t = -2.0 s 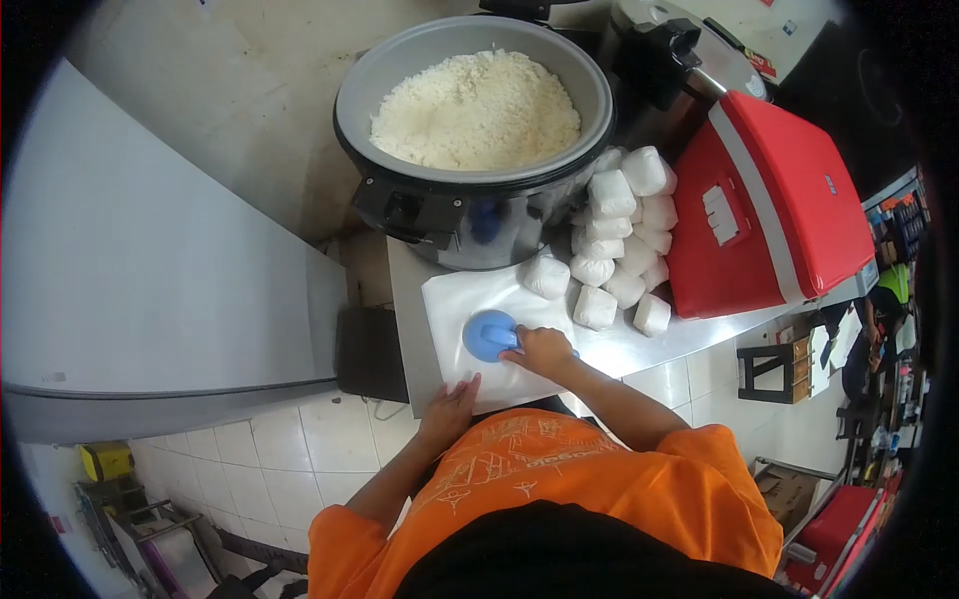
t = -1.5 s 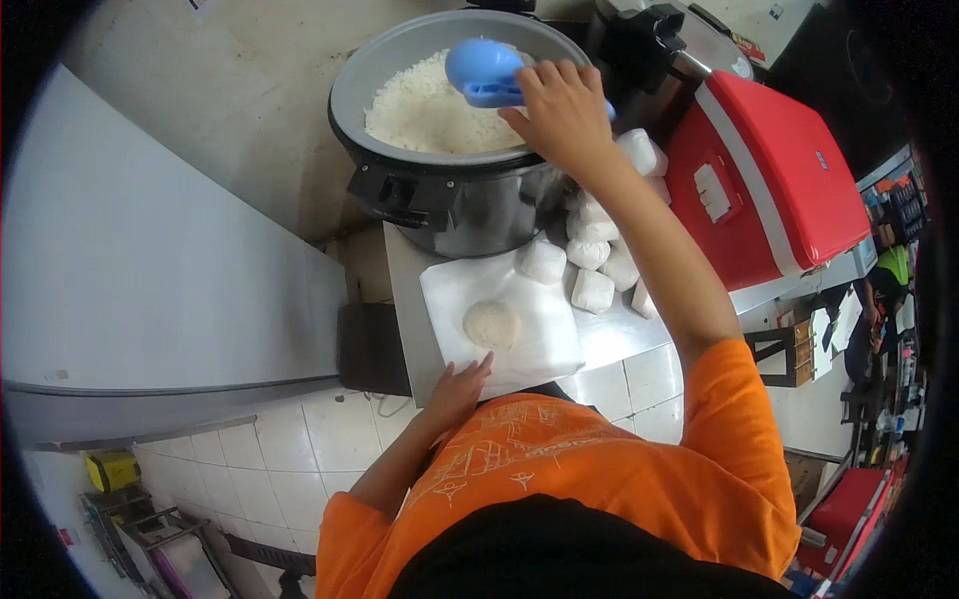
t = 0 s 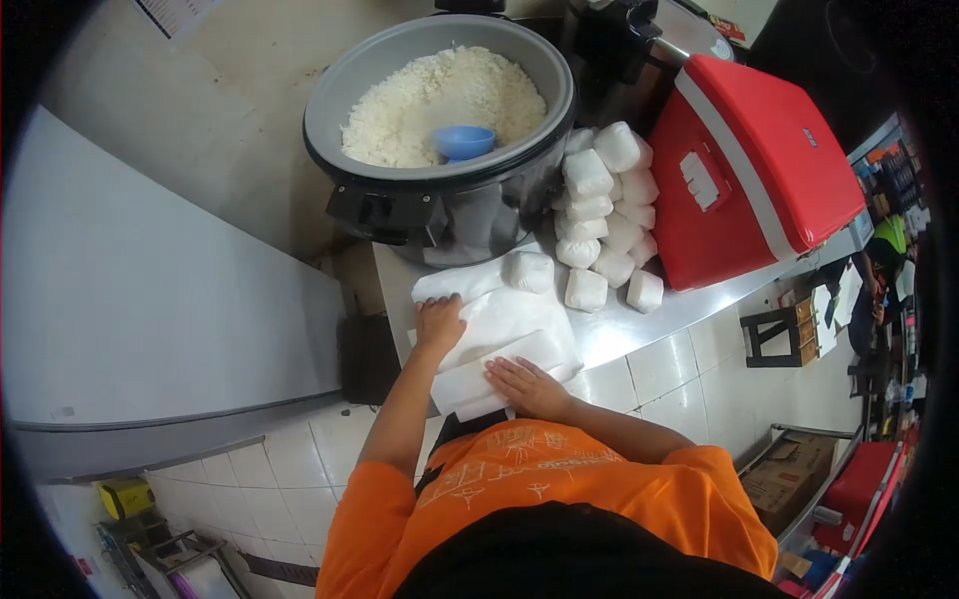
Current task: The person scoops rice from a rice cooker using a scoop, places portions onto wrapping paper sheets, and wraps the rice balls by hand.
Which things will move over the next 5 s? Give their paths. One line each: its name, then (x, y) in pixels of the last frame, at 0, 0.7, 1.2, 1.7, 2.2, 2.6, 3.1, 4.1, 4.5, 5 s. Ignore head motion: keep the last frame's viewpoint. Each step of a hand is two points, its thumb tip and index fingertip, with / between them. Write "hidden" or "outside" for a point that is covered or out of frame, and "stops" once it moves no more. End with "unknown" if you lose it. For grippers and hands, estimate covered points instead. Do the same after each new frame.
white paper rice wrapper: (494, 352) (496, 364) (490, 366) (488, 324) (477, 347) (465, 343) (487, 294) (546, 321) stops
left hand: (461, 319)/(455, 305) (478, 394)/(479, 377) (458, 391)/(457, 387) (501, 309)/(494, 305) (501, 335)/(491, 328) (490, 351)/(474, 346) (525, 314)/(514, 305) (548, 296)/(539, 296) (426, 274)/(426, 278) (304, 204)/(314, 211)
right hand: (510, 396)/(490, 376) (540, 356)/(542, 321) (517, 364)/(517, 360) (484, 334)/(491, 320) (479, 342)/(488, 329) (473, 342)/(482, 328) (545, 327)/(522, 315) (696, 207)/(698, 189) (460, 120)/(470, 115) (506, 124)/(513, 116)

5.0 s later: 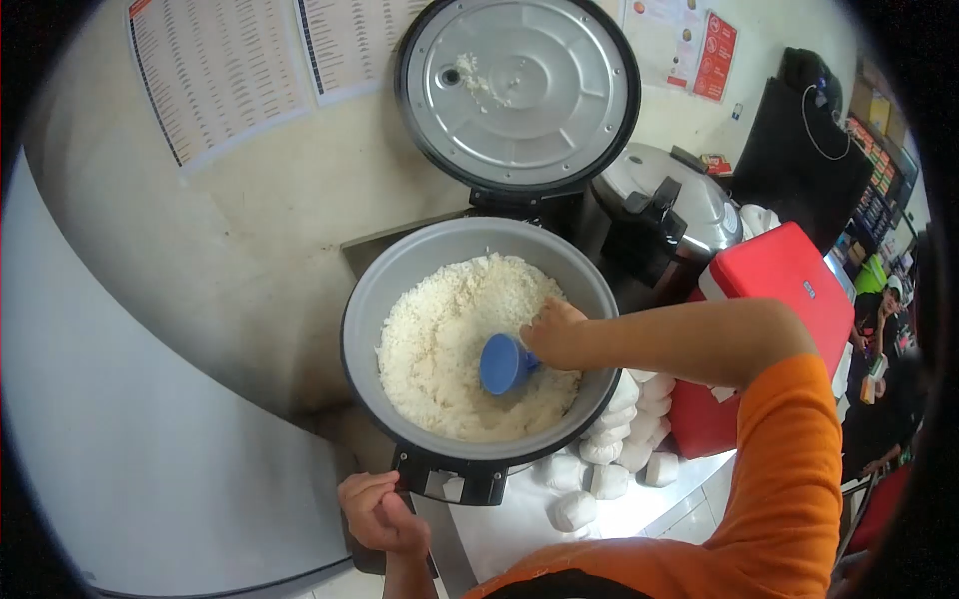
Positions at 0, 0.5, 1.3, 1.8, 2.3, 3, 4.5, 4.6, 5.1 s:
blue plastic rice scoop: (505, 364) (479, 257) (512, 282) (514, 276) (472, 280) (425, 287) outside outside outside
left hand: (383, 492)/(387, 489) (414, 474)/(409, 461) (419, 474)/(414, 462) (419, 477)/(413, 463) (425, 478)/(408, 456) (417, 477)/(412, 460) (731, 546)/(733, 535) (720, 570)/(725, 561) outside/(619, 595)
right hand: (548, 356)/(553, 343) (524, 254)/(520, 241) (558, 301)/(560, 279) (530, 285)/(547, 293) (489, 292)/(499, 285) (475, 307)/(484, 302) outside outside outside

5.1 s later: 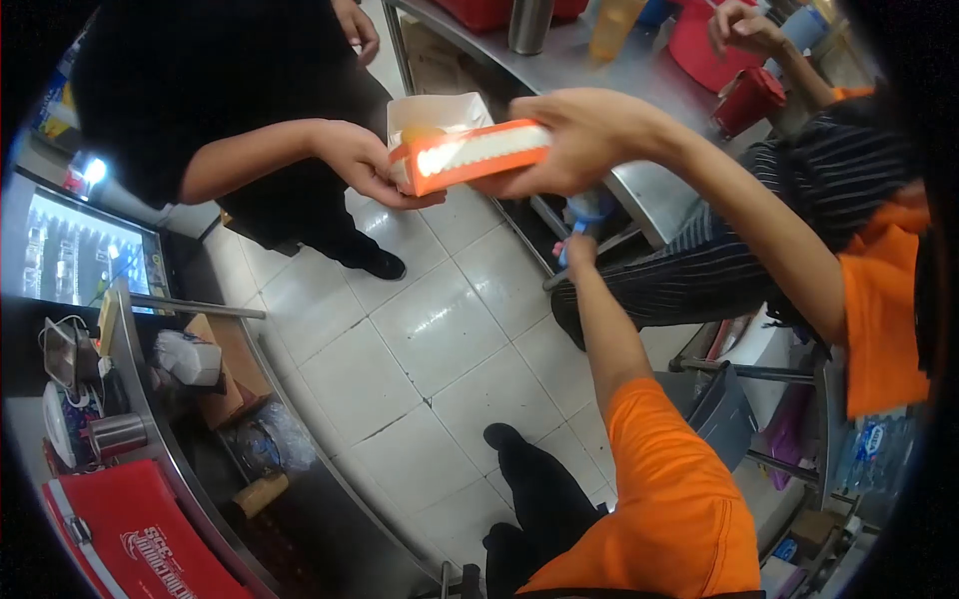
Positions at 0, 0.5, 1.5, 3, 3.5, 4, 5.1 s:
blue plastic rice scoop: (583, 214) (541, 344) (437, 568) outside outside outside outside

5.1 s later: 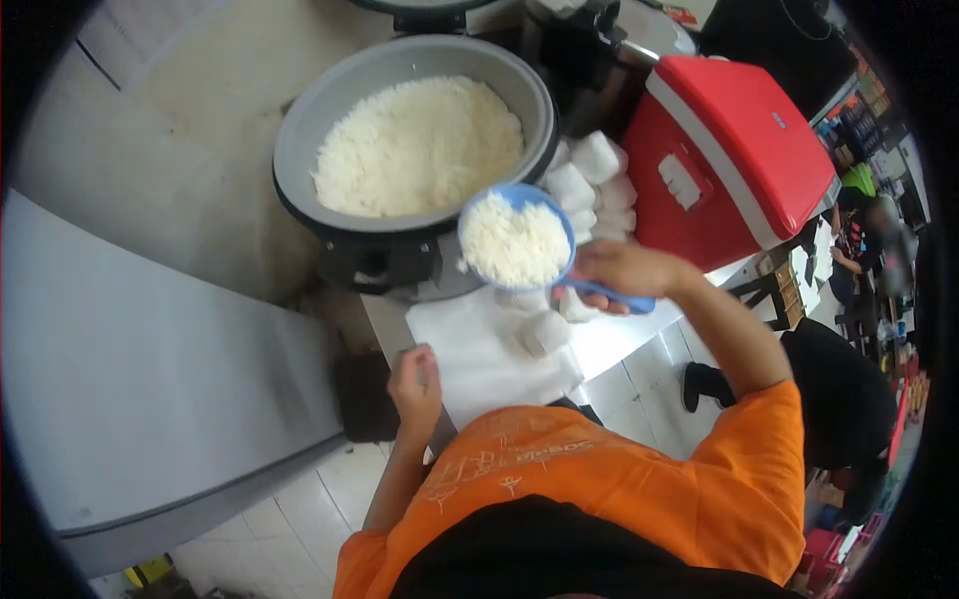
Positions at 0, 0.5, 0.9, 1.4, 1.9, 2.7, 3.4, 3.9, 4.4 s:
blue plastic rice scoop: (520, 240) (492, 351) (479, 351) (449, 210) (404, 153) stops
white paper rice wrapper: (544, 332) (544, 332) (544, 332) (544, 332) (560, 324) (571, 313) (580, 304) stops
white paper rice wrapper: (487, 352) (487, 352) (487, 352) (493, 360) (489, 363) (494, 351) (485, 362) (503, 389) (505, 390)
molded rice portion: (514, 241) (499, 295) (490, 325) (482, 351) (482, 351) (482, 351) (482, 351) hidden hidden
left hand: (429, 363)/(418, 346) (478, 437)/(480, 410) (471, 431)/(476, 409) (469, 419)/(475, 407) (482, 414)/(482, 411) (491, 411)/(492, 397) (497, 419)/(494, 416) (452, 380)/(446, 384) (465, 344)/(455, 327)
right hand: (564, 266)/(557, 295) (534, 365)/(535, 352) (498, 373)/(511, 359) (500, 302)/(519, 271) (506, 333)/(507, 315) (597, 299)/(593, 264) (552, 385)/(554, 381) (542, 350)/(551, 349) (524, 328)/(519, 290)

